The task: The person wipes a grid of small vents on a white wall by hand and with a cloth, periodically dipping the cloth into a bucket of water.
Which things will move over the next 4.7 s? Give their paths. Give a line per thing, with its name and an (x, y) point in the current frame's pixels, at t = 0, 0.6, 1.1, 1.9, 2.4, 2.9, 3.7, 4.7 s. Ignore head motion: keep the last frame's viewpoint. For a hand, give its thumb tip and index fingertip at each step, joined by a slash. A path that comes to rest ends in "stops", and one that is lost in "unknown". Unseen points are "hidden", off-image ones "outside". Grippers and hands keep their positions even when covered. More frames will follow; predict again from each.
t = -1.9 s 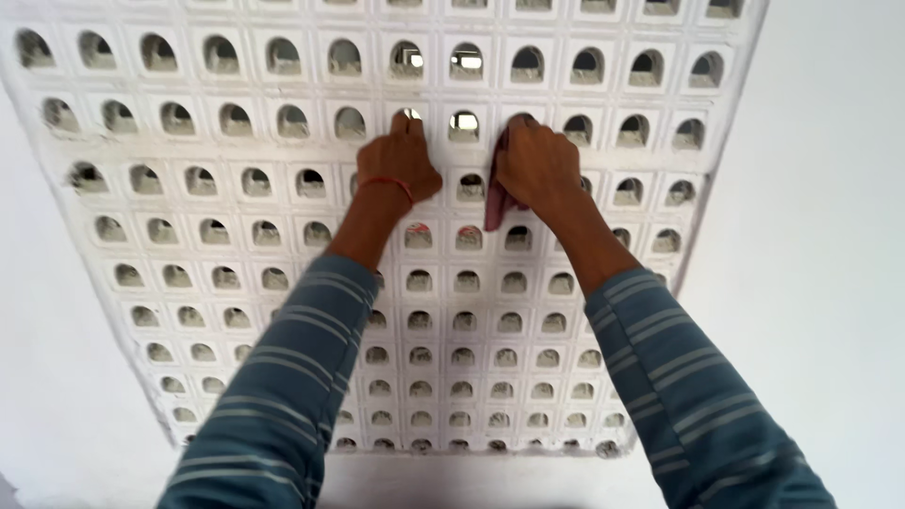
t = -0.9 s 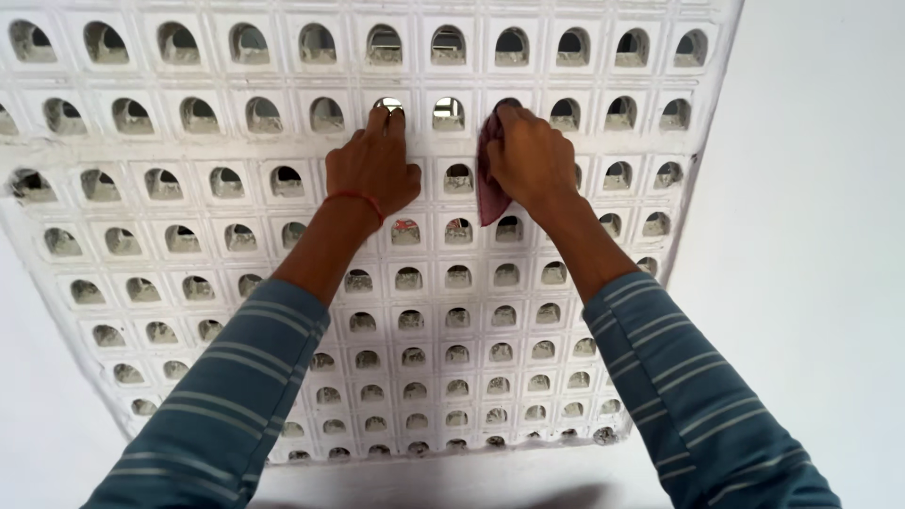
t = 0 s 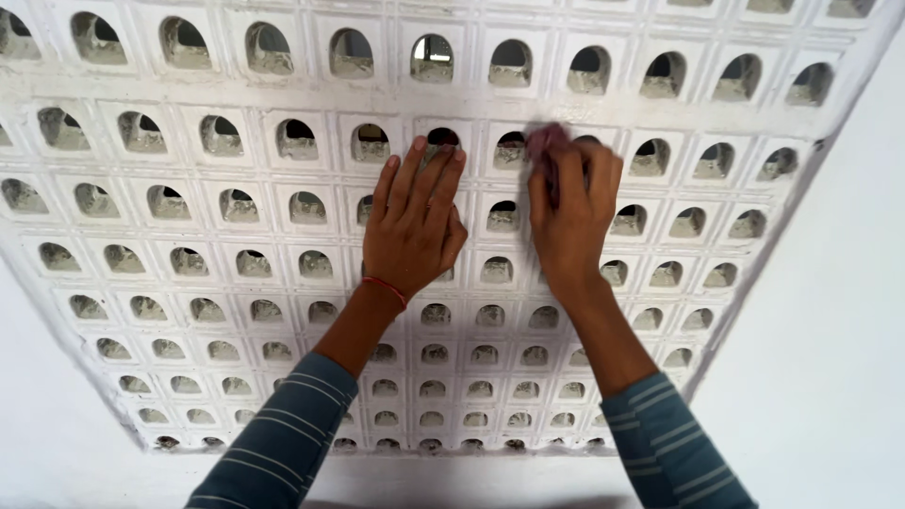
maroon cloth: (546, 153) (501, 243) (510, 242) (501, 265) (514, 245) (508, 261) (519, 261) (505, 199)
left hand: (448, 203)/(456, 152) (441, 221)/(452, 174) (449, 243)/(459, 199) (449, 229)/(455, 185) (446, 229)/(453, 185) (447, 233)/(454, 190) (445, 239)/(451, 197) (436, 163)/(445, 118)
right hand: (541, 165)/(551, 148) (512, 252)/(515, 220) (518, 247)/(523, 220) (507, 272)/(507, 249) (530, 239)/(529, 221) (527, 261)/(527, 245) (532, 265)/(534, 254) (513, 199)/(513, 181)

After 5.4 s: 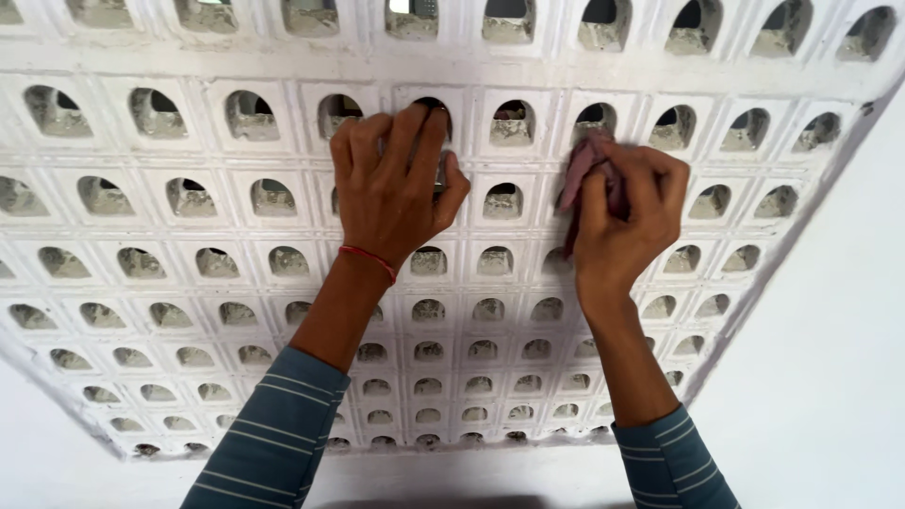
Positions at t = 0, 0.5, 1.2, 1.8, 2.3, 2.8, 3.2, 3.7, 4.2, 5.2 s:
maroon cloth: (588, 175) (625, 169) (608, 170) (615, 180) (551, 197) (519, 261) (532, 197) (609, 197) (500, 184) (628, 182)
left hand: (449, 152)/(436, 115) (448, 151)/(429, 121) (445, 154)/(428, 119) (429, 166)/(415, 115) (437, 183)/(429, 128) stops
right hand: (597, 168)/(600, 143) (617, 161)/(631, 139) (602, 158)/(618, 142) (613, 165)/(626, 152) (559, 195)/(567, 178) (523, 262)/(530, 237) (541, 202)/(539, 177) (640, 168)/(643, 147) (498, 189)/(498, 167) (636, 175)/(638, 161)

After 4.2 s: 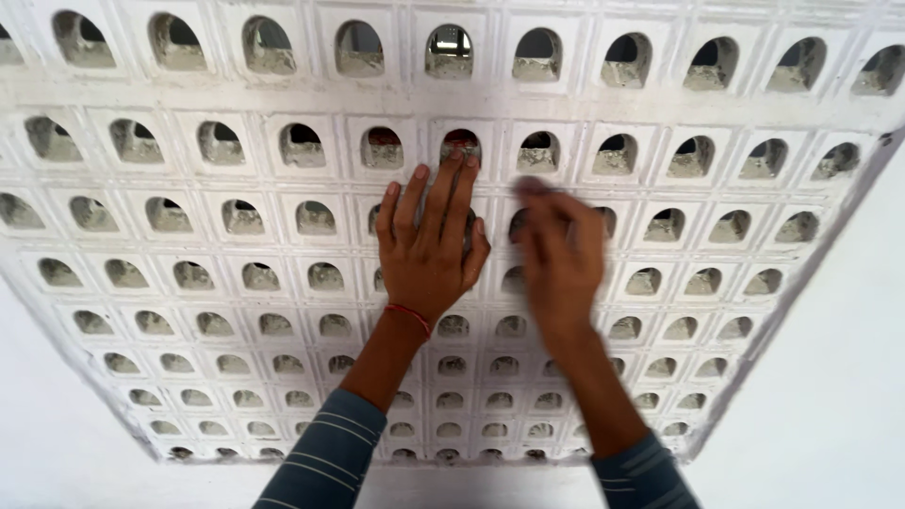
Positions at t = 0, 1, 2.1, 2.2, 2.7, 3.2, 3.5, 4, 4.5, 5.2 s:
maroon cloth: (529, 206) (651, 207) (592, 225) (572, 247) (628, 253) (600, 234) (613, 238) (600, 244) (603, 233) (531, 229)
right hand: (527, 211)/(527, 191) (659, 200)/(660, 187) (581, 225)/(586, 211) (568, 233)/(580, 217) (628, 238)/(638, 225) (589, 222)/(597, 205) (596, 267)/(593, 225) (590, 253)/(596, 225) (587, 245)/(612, 213) (510, 246)/(527, 215)

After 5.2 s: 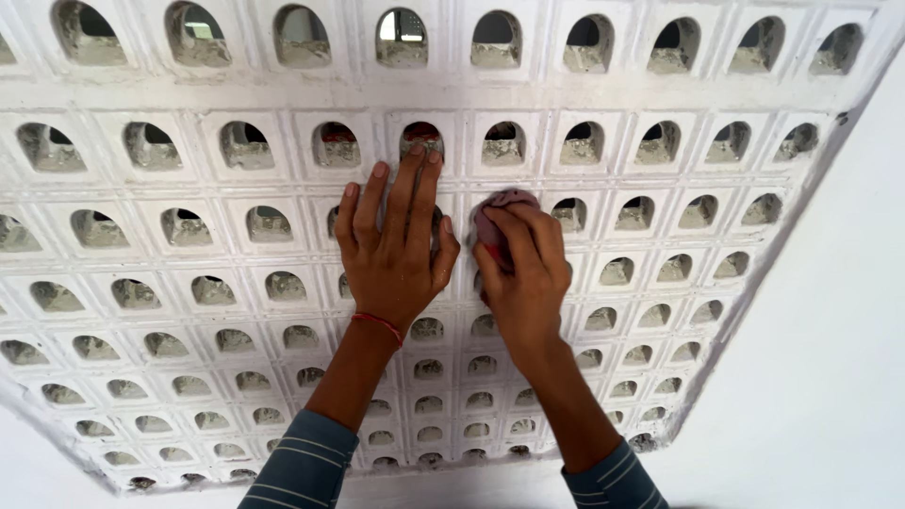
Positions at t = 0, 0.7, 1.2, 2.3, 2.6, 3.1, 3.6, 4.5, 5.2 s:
maroon cloth: (498, 223) (634, 196) (527, 202) (630, 190) (725, 187) (544, 226) (541, 228) (544, 260) (539, 287)
left hand: (441, 210)/(432, 159) (437, 209)/(431, 154) (434, 211)/(428, 157) (434, 208)/(423, 157) (430, 206)/(424, 151) (433, 208)/(426, 153) (435, 212)/(427, 150) (435, 292)/(428, 243) (443, 307)/(438, 263)
right hand: (477, 241)/(492, 209) (627, 190)/(639, 173) (509, 206)/(531, 176) (629, 186)/(636, 174) (721, 171)/(732, 165) (529, 223)/(546, 204) (532, 227)/(542, 214) (527, 285)/(526, 270) (525, 318)/(530, 300)

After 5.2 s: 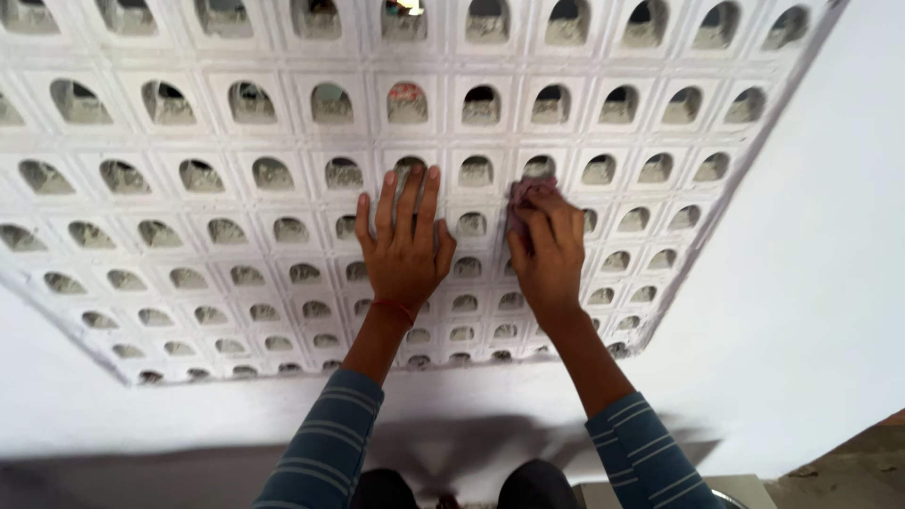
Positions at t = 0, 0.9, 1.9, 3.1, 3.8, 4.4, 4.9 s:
maroon cloth: (529, 198) (492, 178) (571, 172) (507, 183) (404, 214) (365, 145) (383, 153)
left hand: (437, 217)/(432, 171) (405, 144)/(398, 112) (398, 145)/(394, 116) (400, 164)/(391, 112) (391, 220)/(387, 180) (391, 184)/(372, 134) (401, 178)/(388, 157)
right hand: (515, 228)/(520, 210) (483, 189)/(490, 161) (566, 169)/(577, 145) (505, 178)/(503, 158) (436, 204)/(437, 169) (432, 100)/(459, 28) (425, 80)/(451, 5)

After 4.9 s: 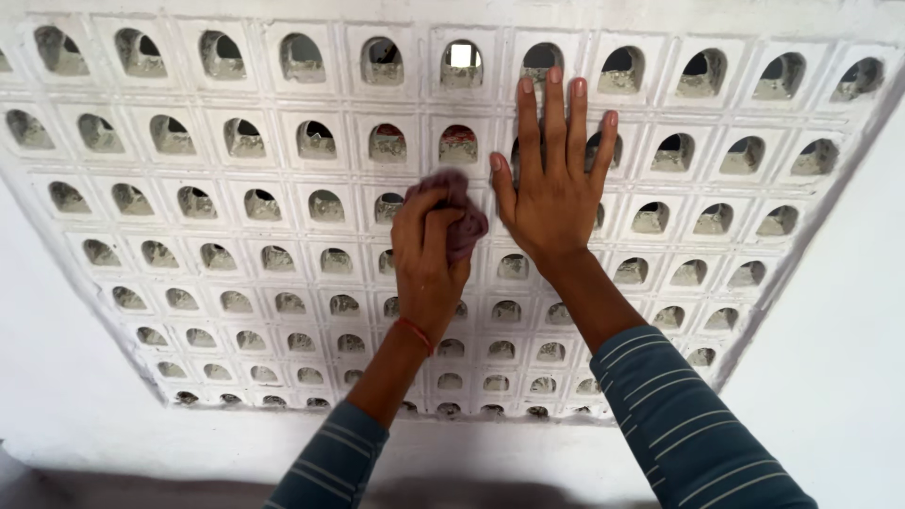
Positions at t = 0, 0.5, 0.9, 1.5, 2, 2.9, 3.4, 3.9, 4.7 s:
maroon cloth: (452, 209) (454, 119) (454, 76) (453, 90) (454, 142) (449, 134) (461, 155) (475, 145) (491, 153)
left hand: (466, 232)/(456, 213) (507, 168)/(468, 100) (489, 118)/(480, 72) (464, 129)/(479, 80) (465, 177)/(468, 135) (463, 170)/(473, 111) (460, 192)/(483, 134) (488, 160)/(531, 110) (539, 175)/(578, 114)
right hand: (498, 148)/(528, 86) (512, 158)/(534, 91) (506, 158)/(532, 95) (501, 204)/(527, 145) (506, 207)/(524, 153) (505, 212)/(523, 157) (505, 214)/(524, 161) (506, 212)/(524, 162) (509, 216)/(525, 180)

